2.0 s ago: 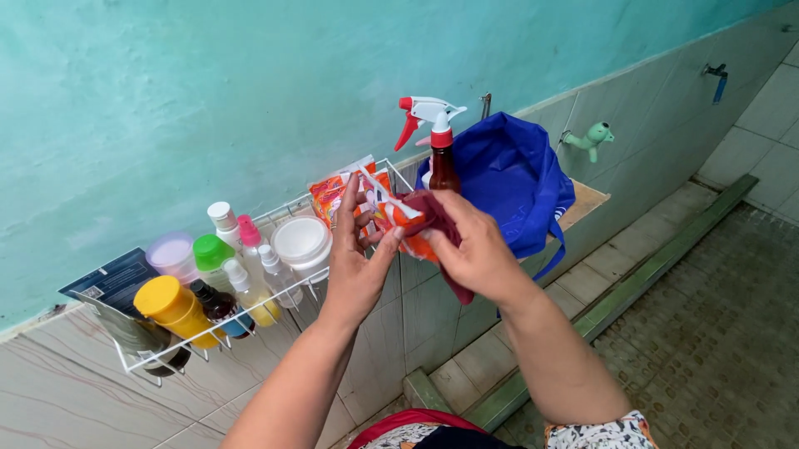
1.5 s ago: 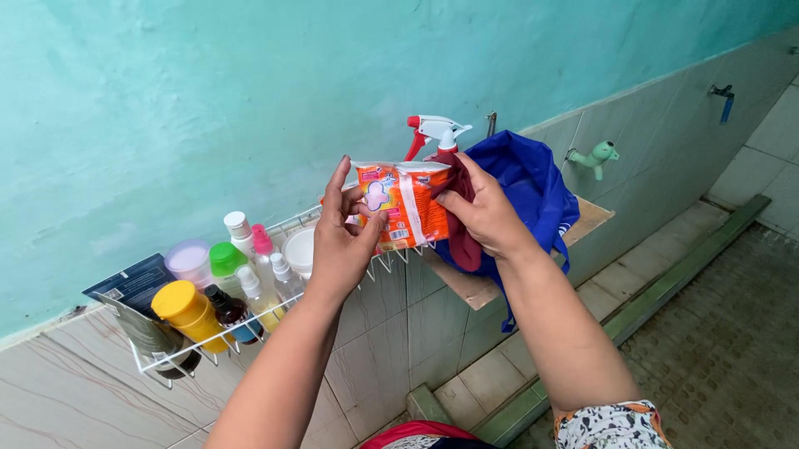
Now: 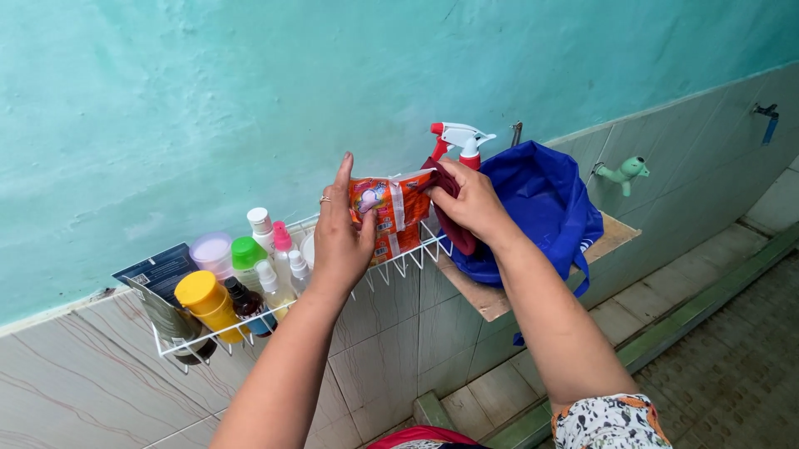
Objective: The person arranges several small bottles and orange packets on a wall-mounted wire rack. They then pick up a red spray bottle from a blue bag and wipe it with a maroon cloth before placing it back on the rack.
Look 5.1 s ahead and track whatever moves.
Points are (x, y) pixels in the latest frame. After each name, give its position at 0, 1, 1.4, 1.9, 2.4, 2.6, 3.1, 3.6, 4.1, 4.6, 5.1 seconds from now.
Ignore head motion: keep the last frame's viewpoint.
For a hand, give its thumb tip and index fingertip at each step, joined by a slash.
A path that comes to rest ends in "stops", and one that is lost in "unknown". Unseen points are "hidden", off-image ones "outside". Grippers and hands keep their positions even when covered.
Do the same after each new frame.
orange packet: (391, 207) (384, 226) (383, 227) (381, 230) (380, 236) (379, 237) (377, 238) (376, 238) (378, 242) (384, 236) (392, 239)
maroon cloth: (449, 210) (435, 213) (427, 210) (425, 212) (414, 212) (410, 215) (422, 217) (421, 224) (413, 249) (446, 251) (498, 227)
left hand: (372, 210)/(349, 158) (362, 226)/(351, 175) (360, 233)/(357, 186) (361, 241)/(353, 197) (363, 248)/(348, 202) (363, 246)/(348, 202) (361, 250)/(343, 201) (368, 253)/(347, 210) (380, 277)/(358, 236) (429, 270)/(420, 231) (485, 259)/(476, 217)
right hand: (433, 193)/(424, 173) (420, 207)/(418, 193) (420, 213)/(418, 200) (425, 219)/(427, 212) (409, 218)/(399, 189) (409, 219)/(399, 198) (416, 214)/(409, 188) (412, 216)/(401, 188) (404, 246)/(391, 217) (438, 242)/(424, 220) (492, 211)/(483, 200)

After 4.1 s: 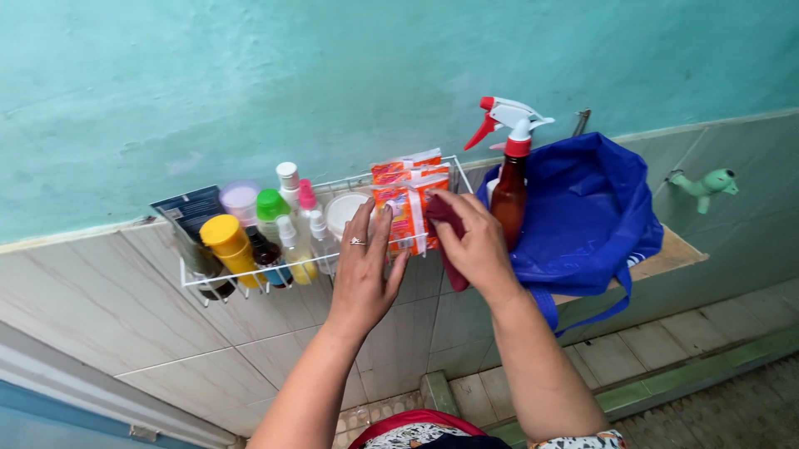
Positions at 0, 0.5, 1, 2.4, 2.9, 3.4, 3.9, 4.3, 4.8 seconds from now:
maroon cloth: (446, 231) (480, 240) (543, 225) (453, 209) (447, 209) (444, 214) (461, 214) (447, 244) (416, 263)
left hand: (407, 253)/(391, 207) (458, 256)/(457, 213) (521, 256)/(521, 210) (425, 222)/(411, 172) (416, 223)/(403, 176) (411, 224)/(396, 179) (404, 238)/(391, 197) (369, 270)/(355, 232) (329, 279)/(314, 246)
right hand: (437, 226)/(429, 193) (474, 229)/(463, 203) (540, 206)/(533, 193) (452, 182)/(439, 163) (438, 188)/(429, 182) (442, 189)/(431, 181) (476, 202)/(463, 151) (465, 234)/(432, 183) (421, 240)/(394, 236)

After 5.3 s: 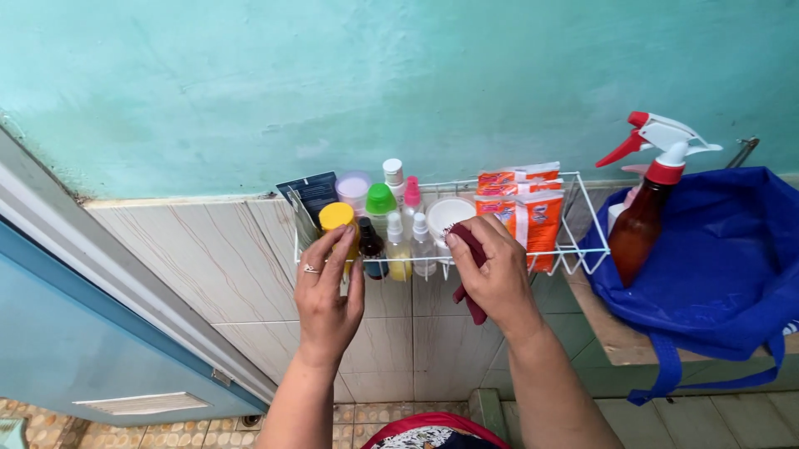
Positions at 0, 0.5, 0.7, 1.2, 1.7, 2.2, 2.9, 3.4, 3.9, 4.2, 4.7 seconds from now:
maroon cloth: (468, 259) (405, 239) (383, 230) (373, 205) (374, 203) (375, 208) (381, 211) (393, 214) stops
white-capped bottle: (395, 177) (395, 177) (395, 177) (395, 177) (395, 177) (395, 177) (395, 177) (395, 177) (385, 162) stops
left hand: (360, 257)/(356, 230) (287, 227)/(282, 189) (287, 213)/(288, 180) (333, 185)/(341, 156) (351, 178)/(361, 166) (347, 195)/(364, 177) (349, 197)/(361, 179) (363, 177)/(362, 164) (380, 167)/(400, 156) (377, 169)/(393, 160) (380, 167)/(390, 160)
right hand: (452, 234)/(449, 239) (387, 225)/(377, 207) (375, 219)/(359, 197) (366, 187)/(354, 167) (368, 177)/(357, 164) (367, 180)/(356, 164) (377, 179)/(366, 164) (398, 172)/(387, 155) stops

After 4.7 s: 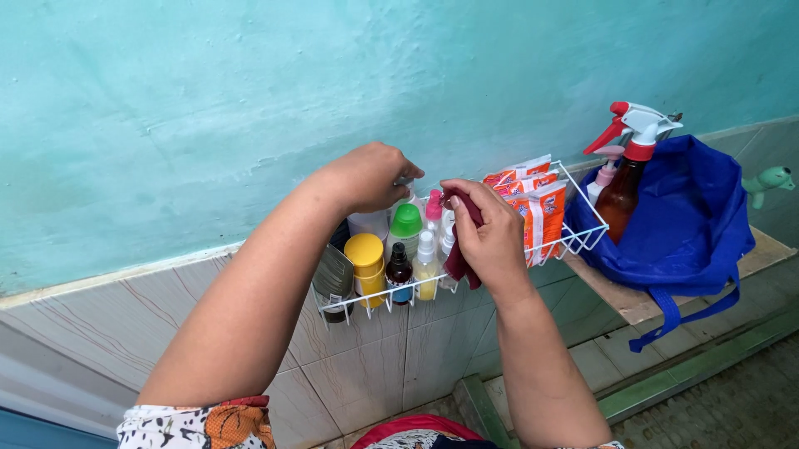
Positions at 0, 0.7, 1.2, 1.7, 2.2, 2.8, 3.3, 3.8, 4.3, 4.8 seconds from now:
maroon cloth: (459, 243) (459, 244) (462, 243) (462, 245) (463, 246) (464, 244) (468, 243) (471, 249) (472, 254) (489, 243)
left hand: (406, 193)/(410, 184) (402, 193)/(419, 182) (408, 198)/(411, 187) (404, 227)/(411, 204) (404, 229)/(411, 213) (406, 227)/(406, 212) (406, 229)/(403, 213) (405, 229)/(403, 216) (413, 221)/(407, 210) (422, 209)/(419, 199)
right hand: (456, 201)/(441, 185) (456, 201)/(442, 187) (457, 202)/(443, 187) (458, 203)/(444, 187) (459, 205)/(445, 188) (461, 203)/(446, 186) (468, 200)/(453, 185) (469, 208)/(456, 191) (476, 214)/(463, 194) (487, 202)/(474, 187)

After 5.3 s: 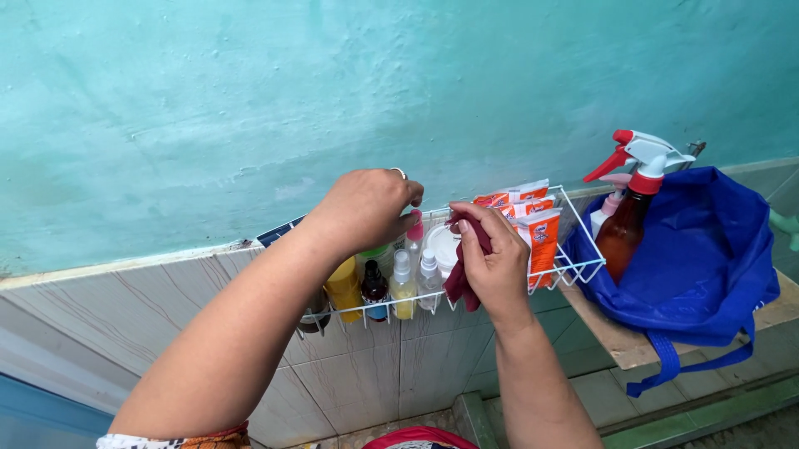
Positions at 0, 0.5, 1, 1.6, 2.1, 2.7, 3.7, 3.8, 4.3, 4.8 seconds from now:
maroon cloth: (462, 264) (461, 260) (463, 259) (468, 258) (469, 260) (483, 260) (486, 264) stops
left hand: (410, 219)/(402, 207) (413, 232)/(400, 217) (418, 238)/(406, 224) (411, 233)/(412, 224) (410, 237)/(411, 229) (427, 226)/(417, 216) (421, 253)/(423, 257) (426, 261)/(427, 257) (419, 208)/(420, 200) (419, 210)/(417, 202)
right hand: (463, 223)/(448, 203) (461, 217)/(446, 199) (463, 216)/(449, 199) (468, 214)/(454, 197) (467, 216)/(454, 200) (485, 215)/(470, 199) (487, 261)/(469, 242) (486, 261)/(467, 242) (490, 259)/(473, 246) (488, 266)/(475, 253)

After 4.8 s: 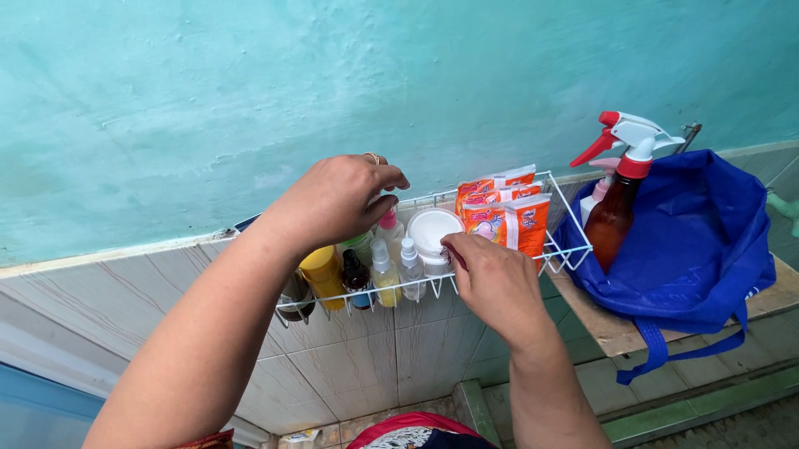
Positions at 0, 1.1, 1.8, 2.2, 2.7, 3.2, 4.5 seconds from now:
maroon cloth: (457, 258) (440, 266) (501, 268) (492, 260) (491, 260) (490, 261) (442, 275)
left hand: (389, 201)/(387, 193) (398, 223)/(396, 217) (450, 260)/(443, 257) (454, 259)/(440, 252) (455, 271)/(438, 267) (459, 267)/(458, 260) (328, 295)/(328, 258)
right hand: (461, 257)/(449, 244) (444, 265)/(431, 253) (500, 248)/(481, 231) (491, 246)/(470, 228) (494, 250)/(471, 230) (494, 250)/(471, 230) (429, 276)/(425, 246)

